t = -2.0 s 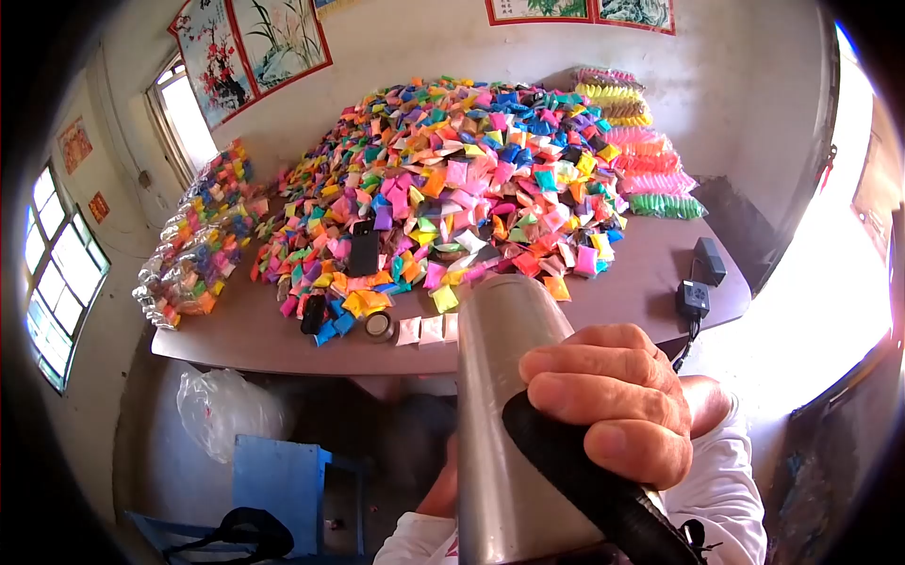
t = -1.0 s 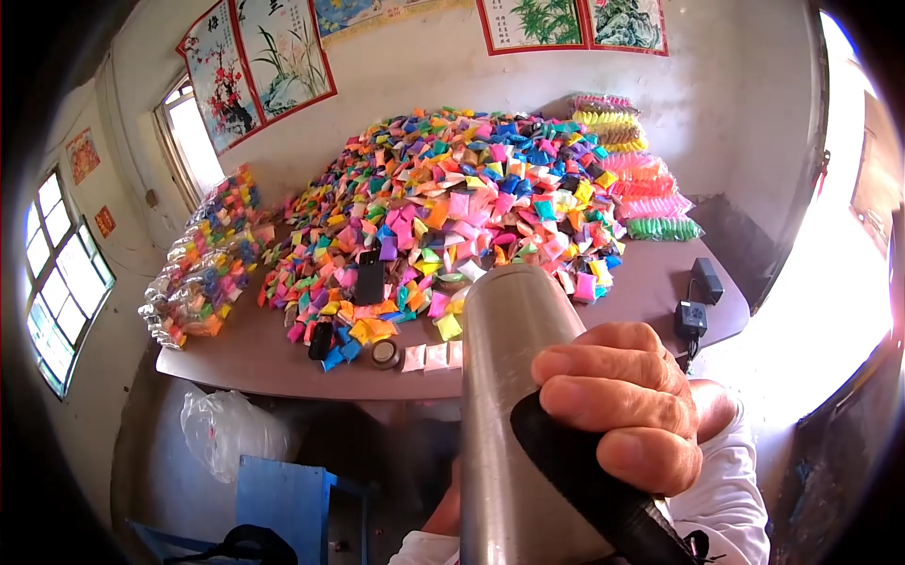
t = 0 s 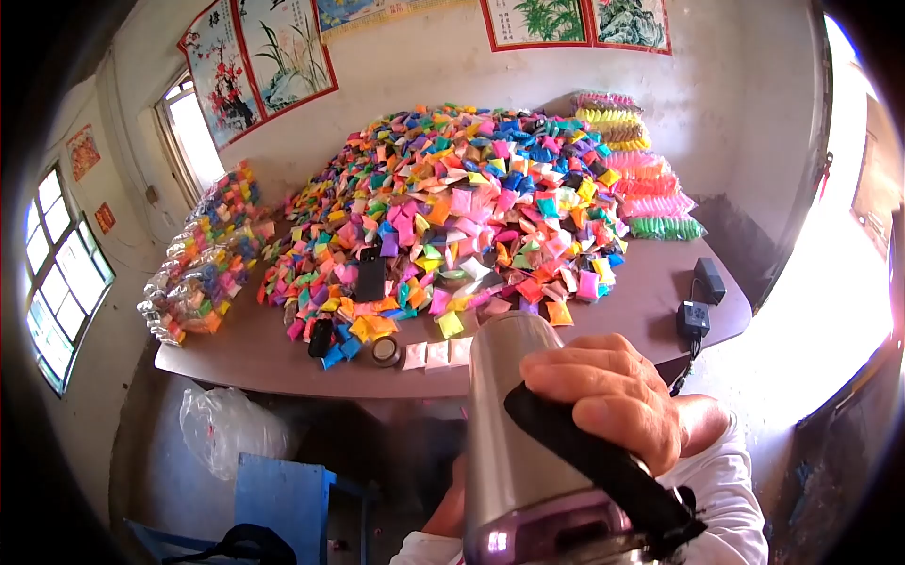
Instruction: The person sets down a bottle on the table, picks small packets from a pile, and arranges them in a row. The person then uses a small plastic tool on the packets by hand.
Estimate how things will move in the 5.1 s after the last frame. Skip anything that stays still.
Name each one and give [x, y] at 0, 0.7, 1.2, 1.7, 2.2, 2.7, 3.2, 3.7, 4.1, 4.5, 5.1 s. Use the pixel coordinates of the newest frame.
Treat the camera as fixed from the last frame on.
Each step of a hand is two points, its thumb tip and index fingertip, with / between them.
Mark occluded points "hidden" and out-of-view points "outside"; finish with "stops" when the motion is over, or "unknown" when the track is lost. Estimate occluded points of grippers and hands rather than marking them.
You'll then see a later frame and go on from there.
stainless steel bottle: [534, 449] [542, 440] [540, 431] [539, 422] [536, 418] [539, 415] [517, 442] [413, 341] [336, 340] [321, 332] [335, 342]
right hand: [558, 447]/[561, 411] [571, 439]/[580, 393] [571, 443]/[593, 412] [578, 446]/[607, 423] [585, 447]/[611, 429] [593, 453]/[636, 438] [551, 459]/[567, 435] [396, 382]/[403, 312] [323, 360]/[340, 327] [318, 353]/[336, 308] [507, 276]/[507, 270]

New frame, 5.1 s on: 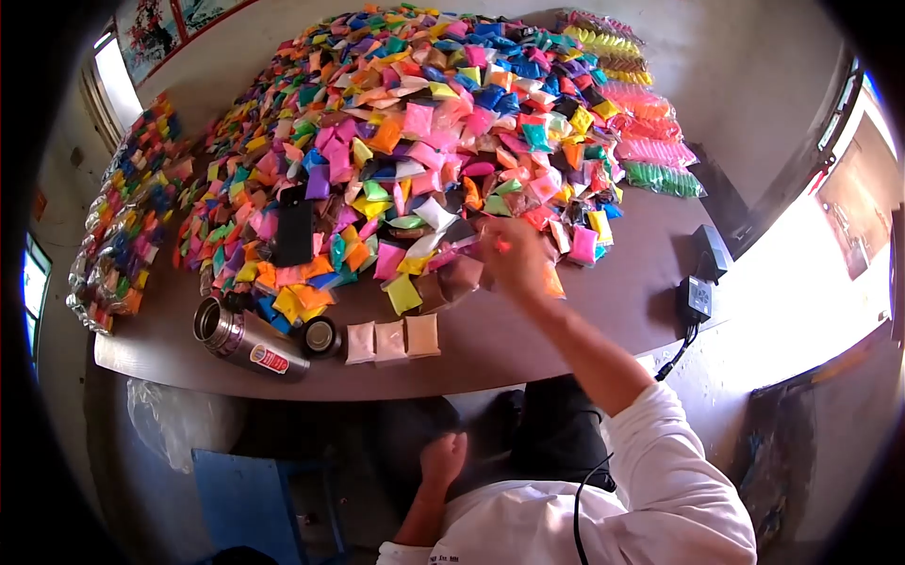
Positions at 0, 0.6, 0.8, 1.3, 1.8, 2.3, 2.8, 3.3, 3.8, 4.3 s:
pale pink packet: [559, 237] [567, 231] [578, 253] [540, 350] [522, 416] [538, 432] [540, 431] [531, 433] [536, 432] [546, 429]
left hand: [464, 436]/[458, 447] [468, 431]/[462, 442] [463, 430]/[460, 440] [476, 415]/[487, 432] [497, 420]/[522, 423] [530, 451]/[543, 451] [535, 452]/[546, 456] [521, 453]/[541, 456] [529, 454]/[544, 459] [542, 459]/[558, 461]
right hand: [488, 237]/[489, 229] [580, 223]/[576, 234] [597, 241]/[578, 244] [551, 355]/[541, 347] [528, 436]/[515, 414] [543, 433]/[534, 438] [550, 425]/[540, 439] [543, 444]/[536, 450] [542, 451]/[538, 462] [548, 441]/[544, 450]

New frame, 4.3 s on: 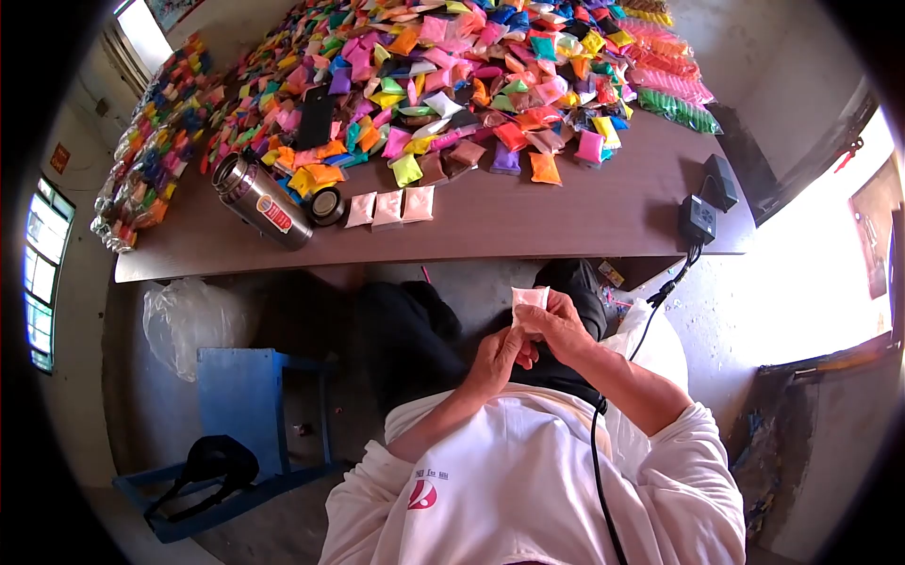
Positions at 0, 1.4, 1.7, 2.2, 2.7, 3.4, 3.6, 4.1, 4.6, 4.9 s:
left hand: [517, 328]/[537, 343] [510, 326]/[525, 350] [513, 329]/[530, 351] [498, 323]/[521, 344] [507, 328]/[528, 349] [498, 323]/[522, 345] [508, 332]/[525, 350] [511, 332]/[522, 351] [513, 332]/[528, 355] [499, 327]/[526, 345]

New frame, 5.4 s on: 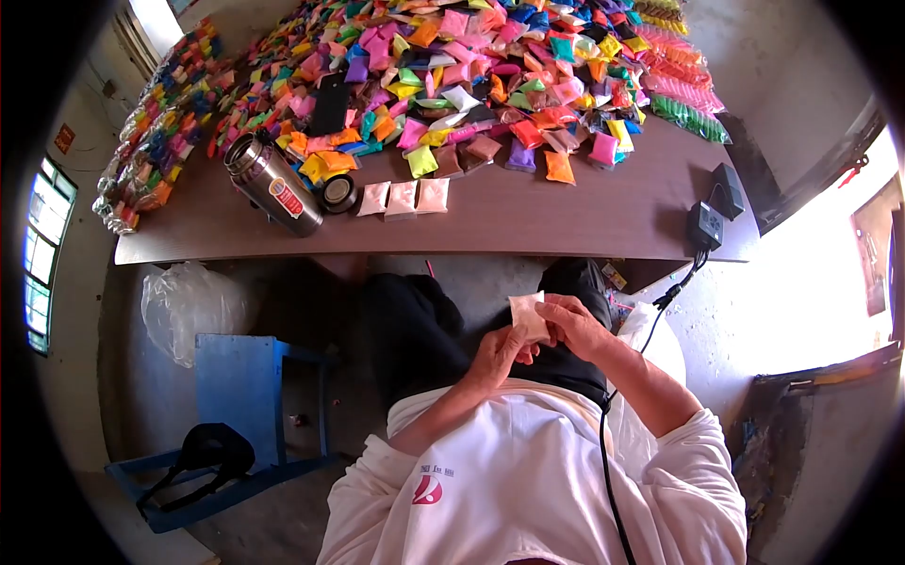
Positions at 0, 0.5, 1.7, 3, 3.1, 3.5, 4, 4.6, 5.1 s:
pale pink packet: [529, 316] [533, 318] [467, 194] stops
pale pink packet: hidden hidden hidden hidden hidden hidden [590, 122] [561, 231] [526, 301]
left hand: [519, 327]/[538, 338] [527, 332]/[537, 349] [486, 319]/[487, 334] [487, 315]/[489, 328] [487, 314]/[490, 327] [484, 315]/[487, 329] [483, 314]/[486, 328] [497, 307]/[499, 326] [494, 307]/[513, 333]
right hand: [539, 307]/[534, 318] [531, 312]/[528, 316] [476, 192]/[481, 181] [588, 126]/[593, 118] [591, 126]/[594, 116] [605, 131]/[605, 127] [591, 129]/[599, 128] [563, 219]/[556, 220] [526, 291]/[518, 289]

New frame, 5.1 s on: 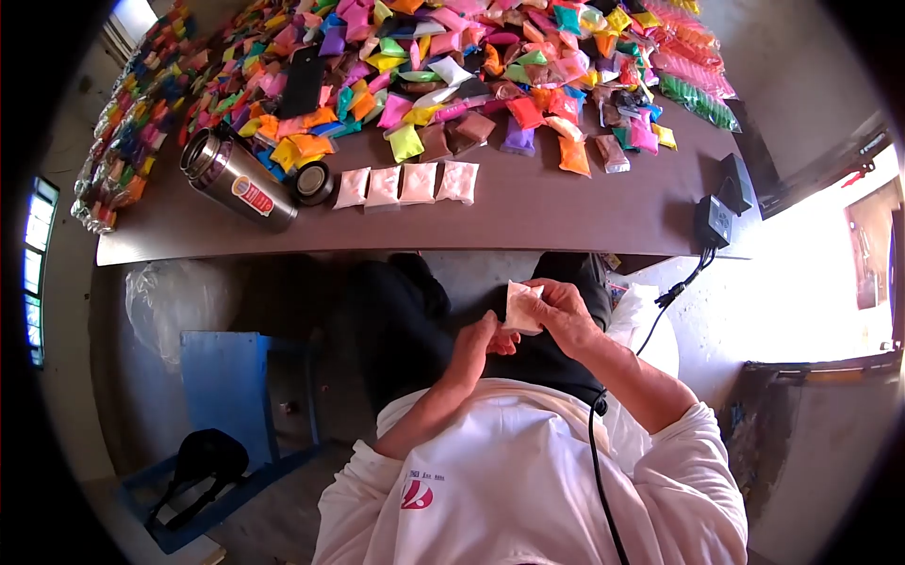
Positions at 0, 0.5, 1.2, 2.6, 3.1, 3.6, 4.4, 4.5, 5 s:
pale pink packet: [523, 307] [531, 337] [538, 332] [531, 328] [530, 326] [537, 330] [534, 333] [536, 334] [542, 329]
left hand: [488, 313]/[509, 340] [510, 339]/[525, 352] [523, 350]/[531, 355] [516, 345]/[528, 356] [517, 344]/[530, 357] [519, 346]/[530, 359] [520, 347]/[531, 359] [521, 348]/[532, 360] [506, 340]/[524, 363]
right hand: [524, 297]/[514, 292] [524, 334]/[520, 350] [537, 322]/[527, 336] [529, 339]/[520, 348] [530, 340]/[521, 348] [533, 330]/[525, 343] [532, 332]/[521, 337] [537, 336]/[522, 336] [533, 333]/[532, 323]

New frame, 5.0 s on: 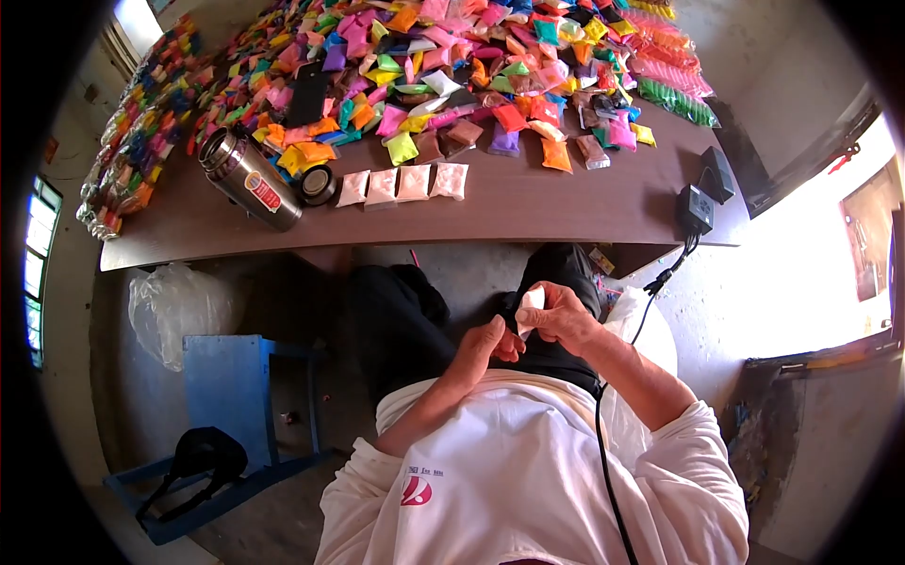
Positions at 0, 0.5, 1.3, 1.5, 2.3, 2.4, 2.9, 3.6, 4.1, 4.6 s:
left hand: [497, 321]/[516, 346] [514, 331]/[527, 339] [513, 327]/[530, 340] [506, 324]/[525, 337] [512, 330]/[527, 347] [511, 329]/[525, 346] [515, 331]/[529, 342] [509, 326]/[525, 339] stops
right hand: [522, 310]/[521, 304] [528, 301]/[523, 311] [522, 319]/[516, 330] [531, 309]/[509, 310] [517, 317]/[513, 322] [524, 308]/[516, 324] [522, 305]/[515, 312] stops

